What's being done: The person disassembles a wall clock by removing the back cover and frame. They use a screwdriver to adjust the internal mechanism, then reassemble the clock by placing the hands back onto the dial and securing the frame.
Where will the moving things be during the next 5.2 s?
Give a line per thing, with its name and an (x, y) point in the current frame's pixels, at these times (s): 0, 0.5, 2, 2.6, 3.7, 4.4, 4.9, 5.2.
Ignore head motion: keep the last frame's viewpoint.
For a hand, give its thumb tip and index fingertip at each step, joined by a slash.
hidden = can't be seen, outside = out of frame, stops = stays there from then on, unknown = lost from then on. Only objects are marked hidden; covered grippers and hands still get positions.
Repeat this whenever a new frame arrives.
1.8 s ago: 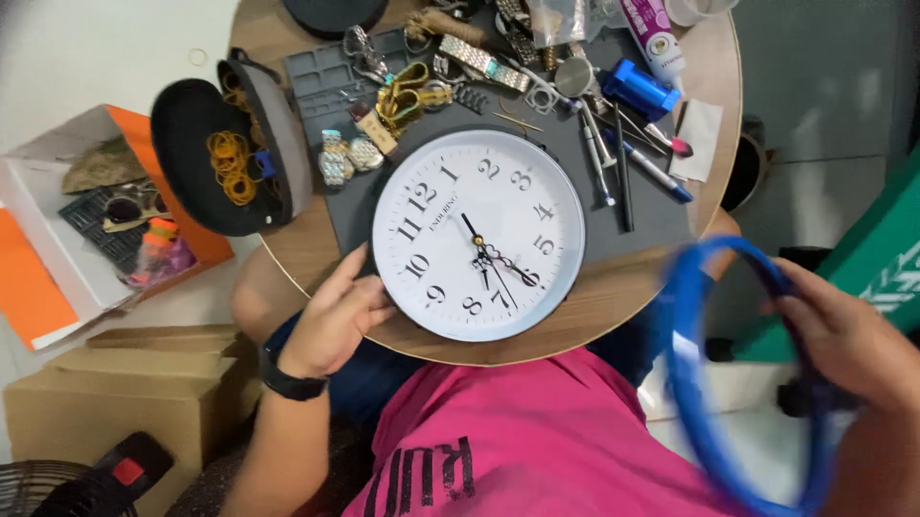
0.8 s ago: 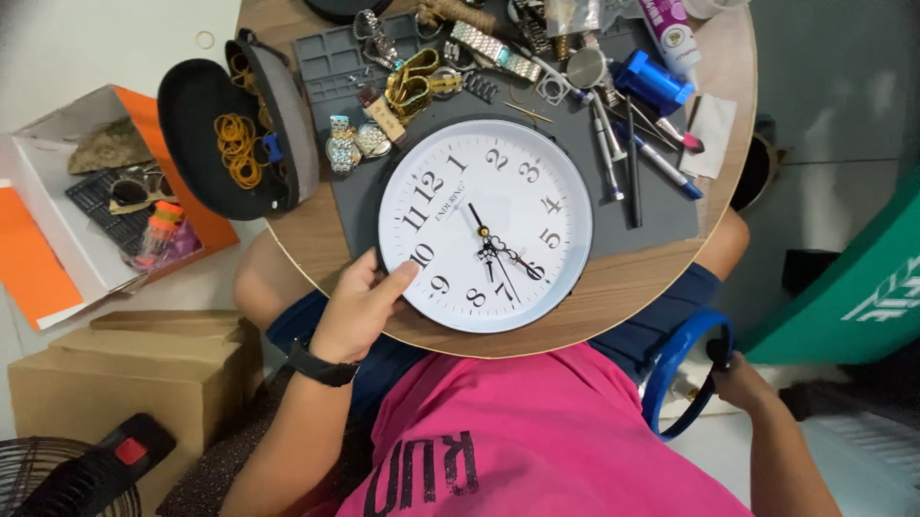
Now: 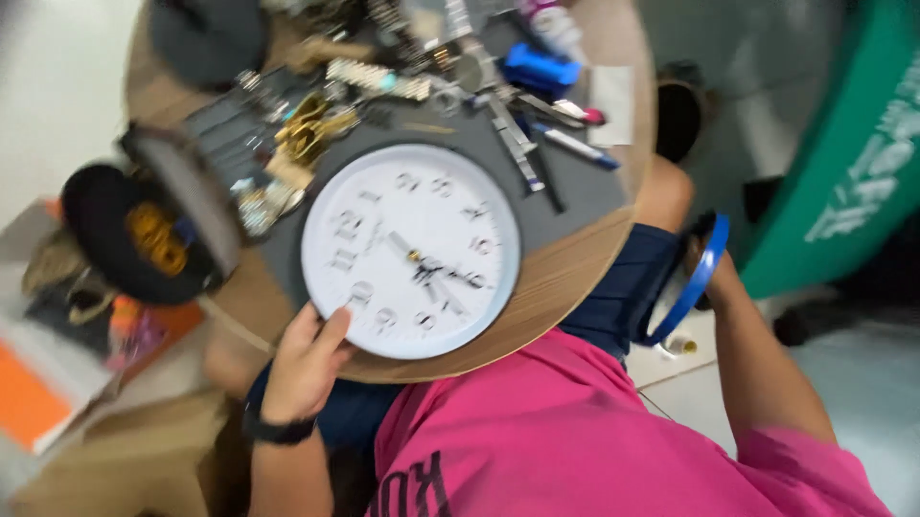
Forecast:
white-faced wall clock: (411, 251) (411, 251) (427, 298) (428, 285) (474, 244) stops
blue ring clock frame: (684, 280) (746, 67) (696, 87) stops
clear round glass cover: (411, 251) (411, 251) hidden (389, 396) (290, 441) (447, 359) (720, 107) (690, 99)
left hand: (349, 306)/(345, 280) (344, 314)/(347, 286) (371, 258)/(386, 217) (333, 266)/(381, 234) (146, 283)/(202, 265) (260, 267)/(327, 223) (275, 314)/(280, 296) (317, 307)/(324, 296)
right hand: (690, 237)/(713, 224) (739, 152)/(739, 150) (560, 448)/(502, 408) (558, 371)/(530, 348) (505, 333)/(477, 270) (562, 311)/(533, 301) (829, 97)/(835, 91) (727, 117)/(732, 108)

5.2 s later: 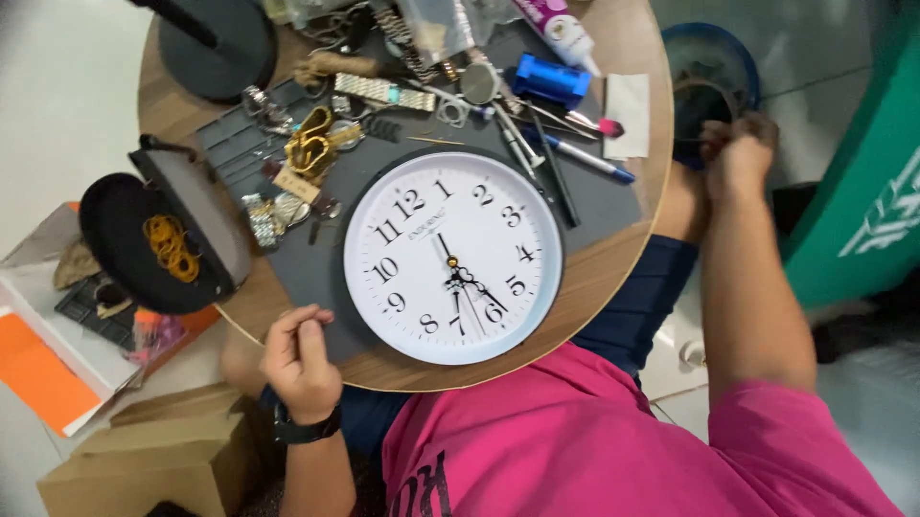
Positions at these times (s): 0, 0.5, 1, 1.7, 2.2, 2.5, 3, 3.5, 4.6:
left hand: (306, 322)/(314, 311) (305, 317)/(316, 306) (326, 315)/(327, 300) (337, 321)/(335, 310) (351, 315)/(353, 309) (353, 311)/(354, 306) (343, 318)/(351, 311) (349, 319)/(354, 307) (351, 306)/(353, 296)
right hand: (743, 124)/(748, 114) (701, 160)/(713, 166) (698, 132)/(704, 117) (676, 137)/(678, 100) (684, 146)/(682, 107) (694, 141)/(686, 103) (685, 132)/(681, 95) (690, 129)/(677, 96) (680, 105)/(672, 86)

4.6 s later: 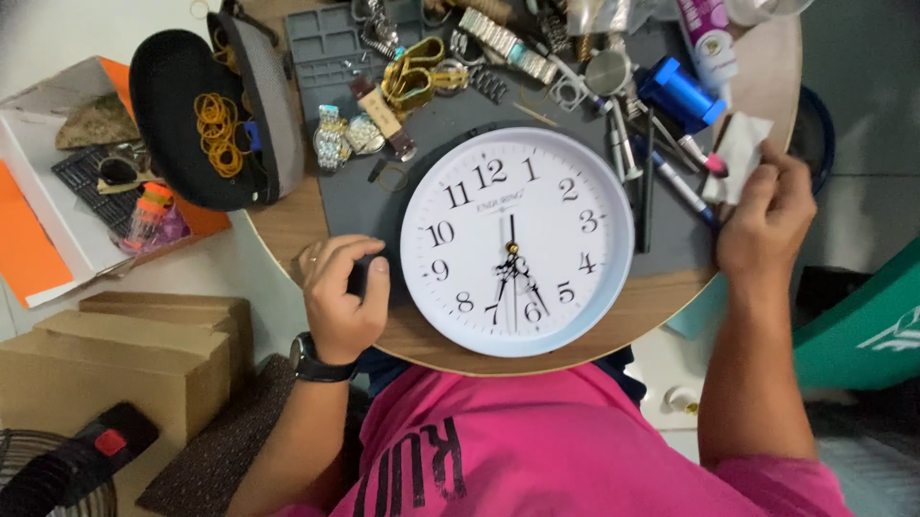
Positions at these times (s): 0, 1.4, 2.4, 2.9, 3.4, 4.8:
white-faced wall clock: (515, 241) (507, 251) (509, 265) (510, 264) (511, 267) (520, 270)
thin clock second hand: (513, 271) (513, 271) (477, 284) (475, 278) (479, 281) (504, 278)
ornate black minute hand: (530, 283) (530, 283) (530, 283) (530, 283) (530, 283) (485, 304)
left hand: (378, 258)/(383, 250) (415, 270)/(390, 226) (425, 210)/(440, 184) (422, 207)/(438, 179) (420, 209)/(435, 185) (479, 288)/(486, 267)
right hand: (768, 170)/(764, 150) (526, 276)/(491, 249) (515, 280)/(501, 279) (506, 277)/(504, 271) (518, 286)/(482, 247) (561, 315)/(554, 293)

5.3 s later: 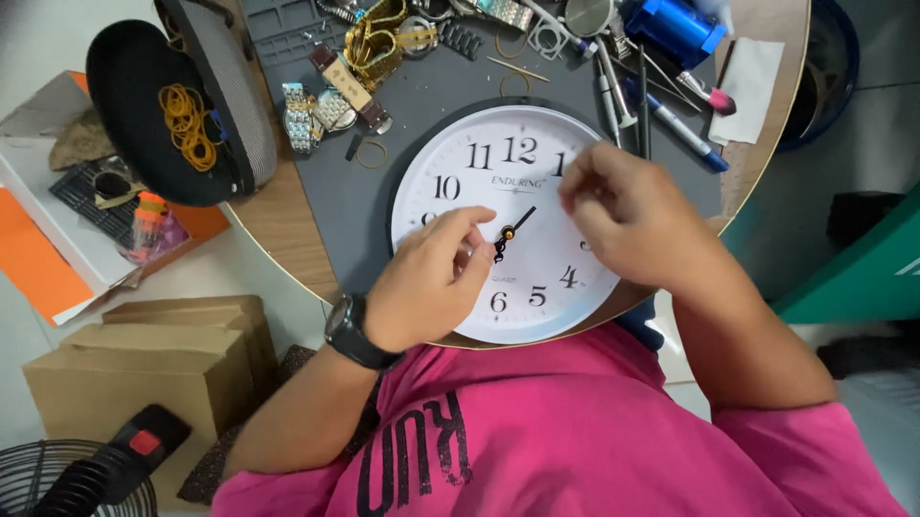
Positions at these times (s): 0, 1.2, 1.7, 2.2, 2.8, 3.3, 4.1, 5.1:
white-faced wall clock: (510, 225) (496, 141) (509, 157) stops
thin clock second hand: (506, 237) (506, 237) (512, 161) (513, 164) (520, 162) (521, 163) (514, 163) (512, 215)
ornate black minute hand: hidden (476, 209) (476, 209) (476, 209) (476, 209) (476, 209) (476, 209) (493, 189)
ornate black hour hand: (499, 248) (483, 188) stops
left hand: (486, 246)/(489, 220) (364, 152)/(357, 131) (492, 162)/(496, 160) (492, 164)/(502, 179) (498, 173)/(502, 182) (500, 168)/(504, 177) (515, 162)/(513, 175) (503, 190)/(496, 165)
right hand: (585, 202)/(562, 197) (616, 129)/(621, 60) (546, 189)/(517, 183) (552, 180)/(517, 179) (551, 189)/(516, 184) (549, 188)/(512, 183) (546, 179)/(516, 175) (533, 165)/(516, 141)

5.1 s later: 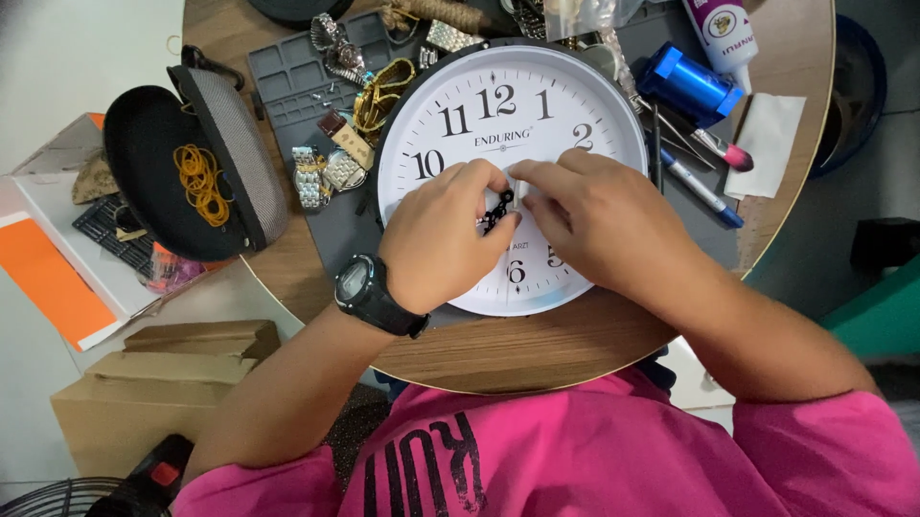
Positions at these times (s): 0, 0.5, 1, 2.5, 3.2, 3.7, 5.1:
thin clock second hand: (513, 241) (512, 267) stops
ornate black minute hand: (493, 217) (492, 217) (507, 201) hidden hidden hidden (440, 187)
ornate black hour hand: (479, 226) (479, 226) (479, 226) (479, 226) (485, 233) (483, 231) (439, 243)
left hand: (505, 215)/(497, 188) (508, 216)/(501, 190) (505, 203)/(498, 189) (464, 178)/(468, 154) (442, 176)/(454, 172) (439, 173)/(460, 165) (443, 206)/(418, 180)
right hand: (535, 191)/(517, 166) (540, 215)/(528, 193) (534, 214)/(521, 184) (511, 220)/(498, 182) (518, 205)/(516, 204) (516, 210)/(525, 194) (539, 243)/(534, 238)

